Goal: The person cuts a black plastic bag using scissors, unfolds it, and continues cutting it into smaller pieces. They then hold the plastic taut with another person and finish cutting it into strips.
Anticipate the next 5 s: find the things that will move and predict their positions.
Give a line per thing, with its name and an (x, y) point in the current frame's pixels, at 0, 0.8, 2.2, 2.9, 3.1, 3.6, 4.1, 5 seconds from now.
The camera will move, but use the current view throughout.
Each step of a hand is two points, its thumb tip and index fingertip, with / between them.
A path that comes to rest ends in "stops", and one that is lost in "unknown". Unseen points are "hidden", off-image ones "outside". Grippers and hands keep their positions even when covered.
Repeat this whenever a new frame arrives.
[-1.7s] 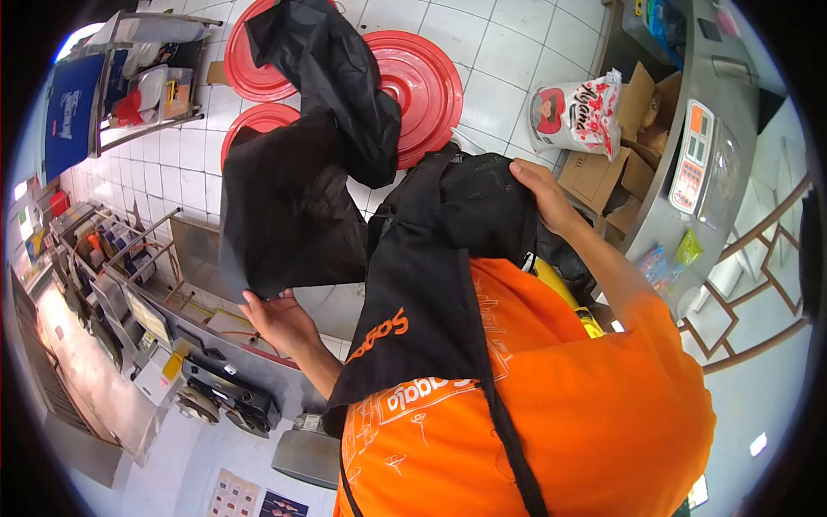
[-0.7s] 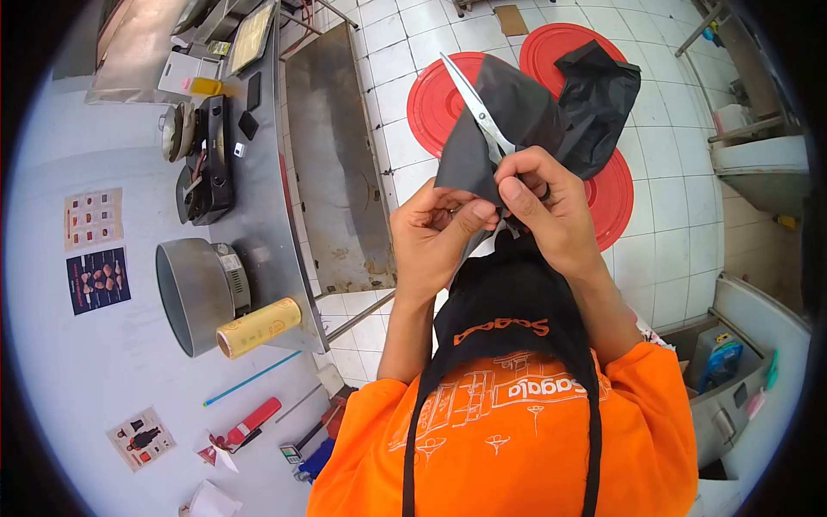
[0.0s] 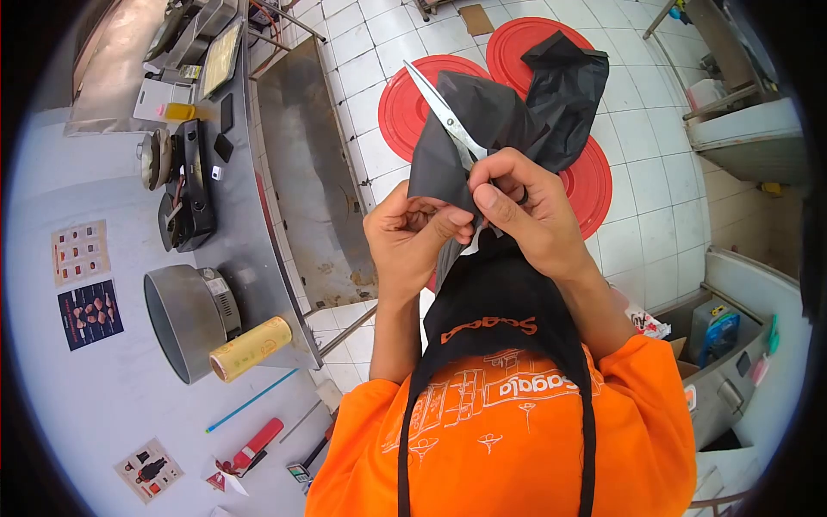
black-handled scissors: (467, 146) (460, 188) (443, 153) (447, 162) (471, 130) hidden hidden hidden
black plastic bag: (468, 140) (462, 172) (452, 190) (450, 194) (451, 184) (304, 190) (285, 223) hidden
left hand: (462, 205)/(452, 191) (426, 187)/(449, 189) (468, 232)/(472, 233) (458, 210)/(451, 200) (475, 232)/(457, 211) (123, 222)/(129, 197) (211, 238)/(179, 230) (546, 96)/(510, 48)
right hand: (482, 190)/(475, 187) (473, 255)/(477, 247) (486, 226)/(482, 226) (460, 237)/(463, 227) (469, 182)/(469, 180) (414, 67)/(374, 78) (191, 57)/(195, 51) unknown

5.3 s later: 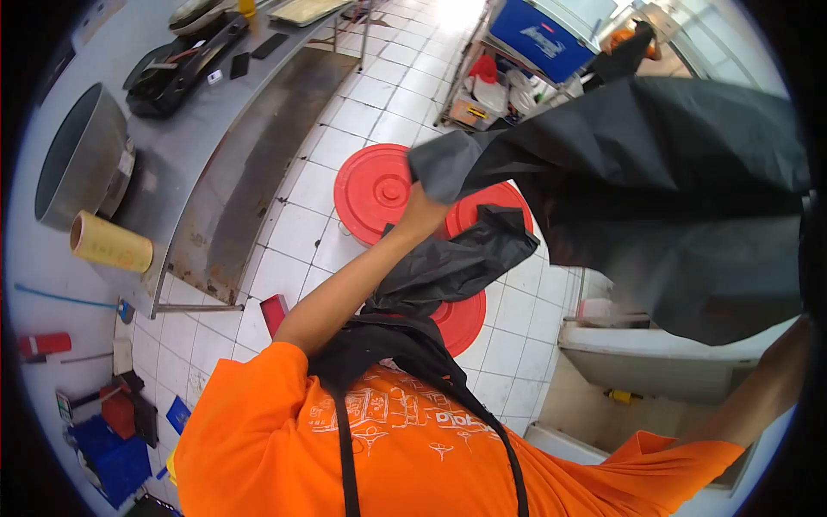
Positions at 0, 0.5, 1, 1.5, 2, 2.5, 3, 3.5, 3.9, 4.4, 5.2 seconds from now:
black-handled scissors: hidden hidden hidden outside (409, 21) (268, 97) (201, 131) (187, 137) stops
black plastic bag: (653, 187) (648, 181) (566, 202) (417, 160) (300, 112) (241, 132) (239, 173) (204, 176) (241, 88) (264, 36) (270, 26)
left hand: (460, 178)/(457, 156) (476, 152)/(481, 143) (389, 141)/(396, 147) (277, 109)/(289, 109) (193, 94)/(209, 94) (265, 125)/(270, 113) (254, 180)/(255, 179) (222, 172)/(212, 163) (232, 86)/(222, 64) (256, 35)/(266, 33) (244, 30)/(267, 33)

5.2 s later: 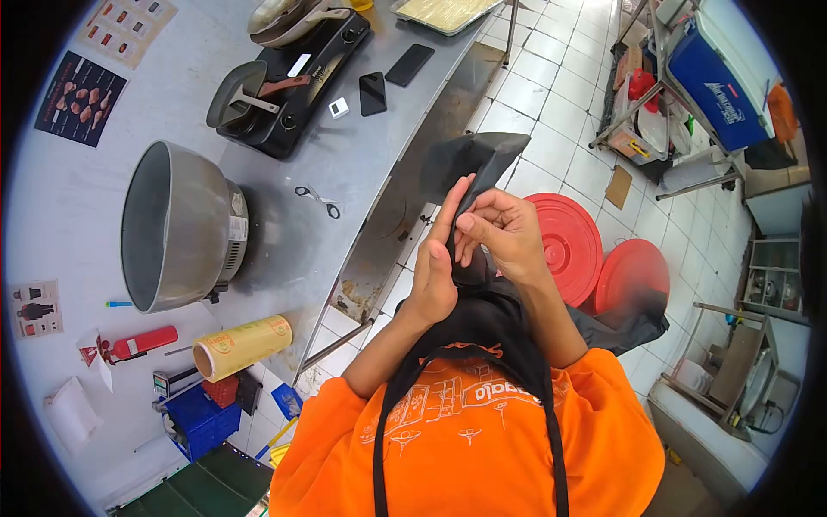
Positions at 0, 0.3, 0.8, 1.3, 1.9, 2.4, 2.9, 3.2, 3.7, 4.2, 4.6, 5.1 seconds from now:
black plastic bag: (468, 181) (470, 179) (473, 184) (473, 179) (469, 182) (462, 185) (441, 193) (433, 192) (437, 194) (438, 200) (465, 236) (499, 237)
left hand: (431, 240)/(456, 177) (423, 245)/(454, 182) (423, 255)/(453, 184) (432, 242)/(456, 186) (461, 238)/(465, 195) (453, 238)/(460, 203) (443, 242)/(450, 208) (437, 242)/(446, 206) (442, 242)/(452, 209) (454, 246)/(439, 193) (433, 248)/(424, 217) (419, 236)/(432, 218)
right hand: (465, 214)/(460, 212) (463, 218)/(460, 217) (468, 220)/(463, 221) (466, 223)/(464, 217) (469, 223)/(464, 215) (462, 229)/(457, 226) (450, 233)/(447, 233) (446, 232)/(443, 232) (451, 233)/(450, 236) (462, 244)/(462, 239) (518, 207)/(519, 208) (547, 192)/(549, 193)

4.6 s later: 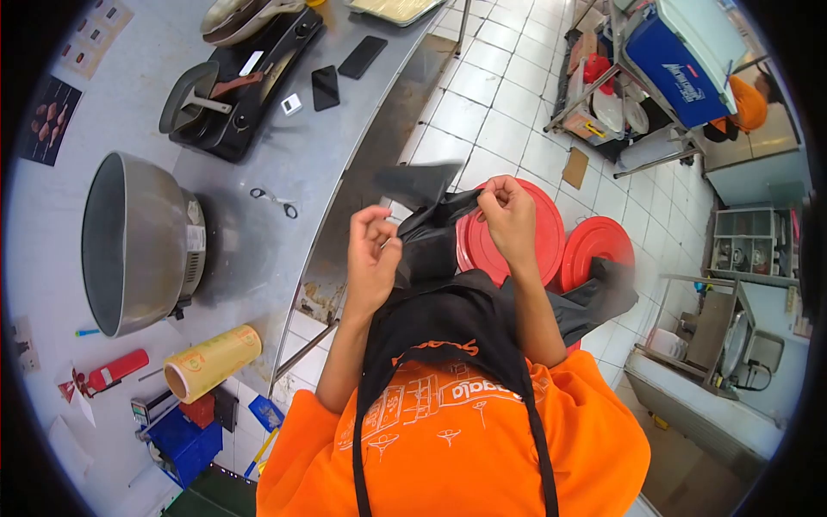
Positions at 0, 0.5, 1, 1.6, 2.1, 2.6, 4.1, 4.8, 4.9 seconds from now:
black-handled scissors: (274, 200) (274, 200) (274, 200) (274, 200) (274, 200) (274, 199) (580, 34) (636, 93) (664, 111)
black plastic bag: (430, 222) (466, 220) (458, 213) (463, 196) (404, 256) (388, 269) (513, 47) (612, 66) (624, 82)
left hand: (399, 237)/(387, 206) (384, 225)/(396, 206) (429, 172)/(433, 164) (467, 110)/(454, 97) (448, 283)/(448, 277) (345, 308)/(346, 310) (537, 22)/(537, 23) (638, 90)/(634, 90) (647, 96)/(643, 93)
right hand: (483, 190)/(483, 191) (512, 172)/(513, 173) (498, 208)/(509, 203) (474, 221)/(483, 213) (342, 224)/(341, 221) (289, 214)/(290, 208) (584, 68)/(587, 63) (626, 96)/(623, 102) (666, 116)/(656, 115)

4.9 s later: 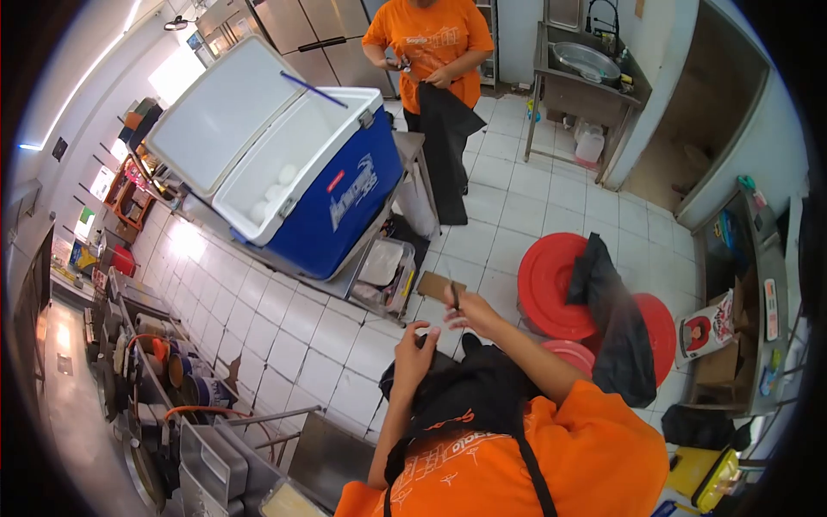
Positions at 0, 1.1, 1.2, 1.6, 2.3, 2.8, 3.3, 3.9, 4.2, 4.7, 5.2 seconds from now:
black-handled scissors: (454, 300) (422, 143) (419, 144) (417, 146) (435, 121) (444, 112) (461, 93) (468, 91) (473, 94) (495, 104) (478, 84)
black plastic bag: (426, 371) (420, 252) (419, 248) (416, 247) (409, 251) (416, 239) (430, 223) (436, 220) (436, 219) (434, 218) (432, 211)
left hand: (435, 328)/(425, 326) (403, 258)/(399, 258) (402, 256)/(398, 256) (401, 253)/(398, 252) (404, 255)/(401, 254) (398, 241)/(398, 242) (421, 225)/(420, 227) (432, 225)/(430, 228) (434, 220)/(431, 223) (434, 204)/(433, 209) (421, 189)/(429, 200)
right hand: (453, 287)/(451, 300) (429, 145)/(424, 165) (428, 147)/(423, 167) (425, 150)/(420, 169) (442, 123)/(442, 144) (450, 114)/(445, 134) (468, 97)/(467, 117) (473, 96)/(470, 116) (478, 103)/(474, 123) (491, 119)/(489, 129) (460, 94)/(471, 92)

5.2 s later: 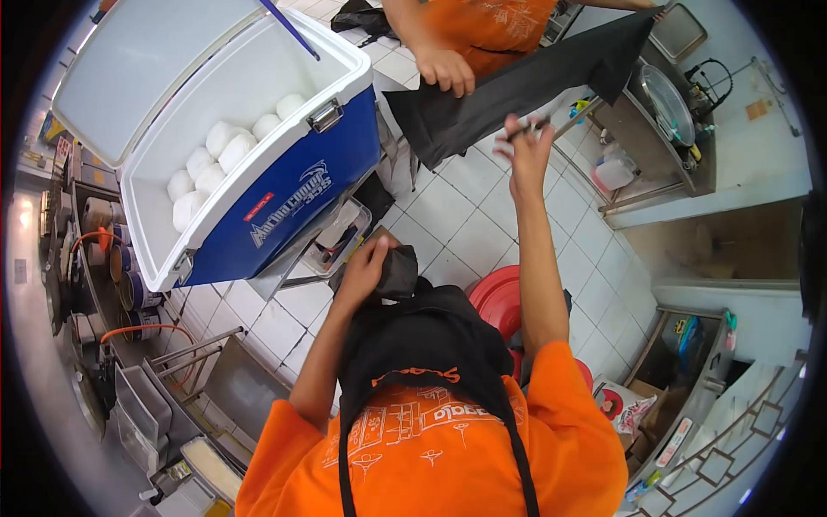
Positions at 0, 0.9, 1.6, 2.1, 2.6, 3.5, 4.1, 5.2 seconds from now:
black-handled scissors: (549, 132) (618, 122) (626, 48) (709, 205) (715, 293) (529, 241) (526, 196) (568, 227)
black plastic bag: (388, 271) (462, 240) (421, 230) (438, 239) (455, 183) (500, 253) (437, 244) (466, 281)
long folded black plastic bag: (523, 84) (576, 119) (540, 167) (583, 168) (594, 233) (505, 160) (479, 148) (511, 162)
left hand: (383, 236)/(392, 246) (488, 193)/(478, 199) (421, 303)/(411, 299) (467, 106)/(462, 119) (485, 54)/(484, 59) (498, 235)/(500, 213) (477, 242)/(461, 221) (499, 243)/(506, 221)
right hand: (511, 119)/(530, 117) (610, 118)/(624, 119) (609, 45)/(625, 58) (698, 192)/(703, 195) (691, 294)/(707, 296) (529, 258)/(560, 251) (506, 212)/(526, 200) (529, 216)/(555, 214)

